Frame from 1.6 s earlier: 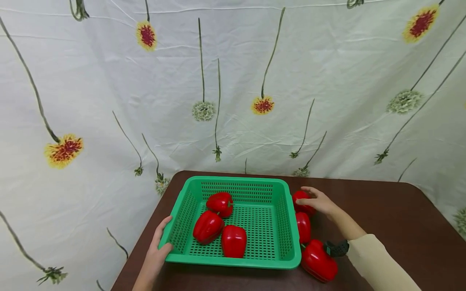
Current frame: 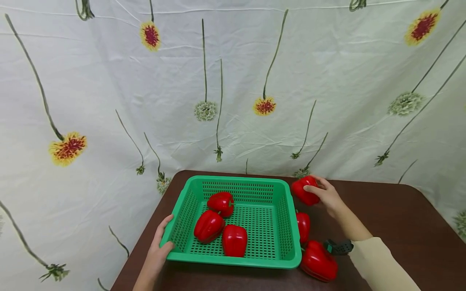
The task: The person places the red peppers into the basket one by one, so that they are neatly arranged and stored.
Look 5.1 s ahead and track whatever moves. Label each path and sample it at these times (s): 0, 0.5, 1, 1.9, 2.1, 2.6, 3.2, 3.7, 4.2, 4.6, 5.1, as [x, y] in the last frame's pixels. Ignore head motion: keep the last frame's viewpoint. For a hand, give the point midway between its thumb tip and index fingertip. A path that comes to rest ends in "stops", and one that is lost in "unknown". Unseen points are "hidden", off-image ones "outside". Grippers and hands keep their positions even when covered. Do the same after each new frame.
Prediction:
red bell pepper: [305, 191] [301, 186] [289, 186] [257, 199] [255, 200] [247, 202] [250, 205] [250, 208] [246, 212] stops
right hand: [298, 179] [295, 175] [283, 174] [249, 188] [246, 188] [237, 192] [240, 196] [240, 199] [241, 198] [241, 196] [243, 191]

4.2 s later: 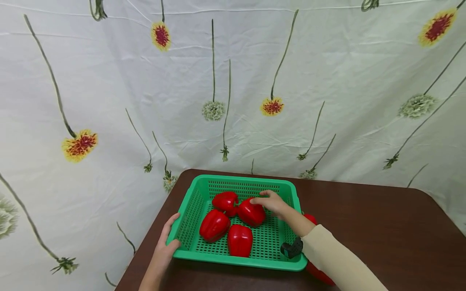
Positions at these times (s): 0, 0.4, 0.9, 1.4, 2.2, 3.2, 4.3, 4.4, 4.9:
red bell pepper: [310, 221] [310, 221] [310, 221] [310, 221] [310, 221] [316, 231] [316, 223] [317, 223] [321, 215]
right hand: [247, 198] [247, 196] [249, 191] [261, 190] [287, 199] [298, 214] [300, 213] [301, 212] [308, 202]

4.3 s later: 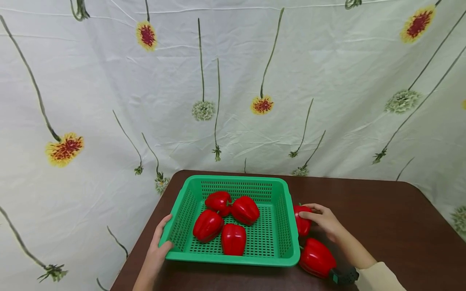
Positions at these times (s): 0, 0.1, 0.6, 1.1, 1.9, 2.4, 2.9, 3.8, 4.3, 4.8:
red bell pepper: [302, 220] [303, 219] [306, 211] [303, 201] [282, 206] [269, 213] [254, 226] [254, 227] [251, 237] [250, 241]
right hand: [292, 210] [293, 209] [300, 199] [297, 190] [278, 194] [262, 201] [244, 214] [241, 216] [239, 226] [237, 231]

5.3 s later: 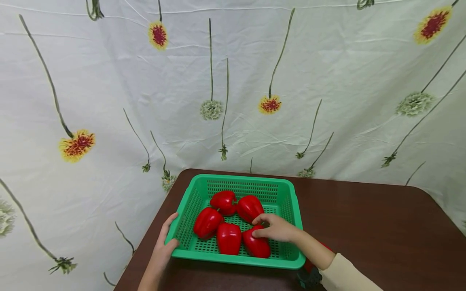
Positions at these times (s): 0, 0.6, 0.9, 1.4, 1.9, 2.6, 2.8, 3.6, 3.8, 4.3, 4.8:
red bell pepper: [312, 263] [312, 263] [312, 263] [312, 263] [312, 263] [312, 263] [312, 263] [332, 262] [333, 262] [338, 250] [338, 237]
right hand: [244, 229] [253, 216] [261, 219] [277, 225] [301, 231] [320, 240] [316, 243] [310, 252] [312, 252] [321, 241] [320, 228]

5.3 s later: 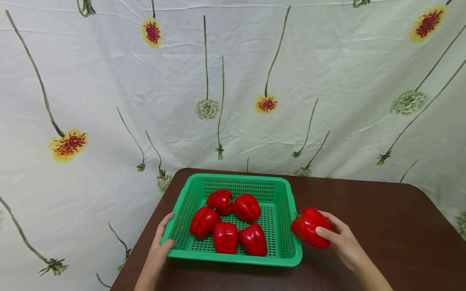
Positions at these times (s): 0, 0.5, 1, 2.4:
red bell pepper: [312, 227] [295, 219] [276, 209] [260, 206]
right hand: [306, 220] [290, 212] [268, 201] [250, 202]

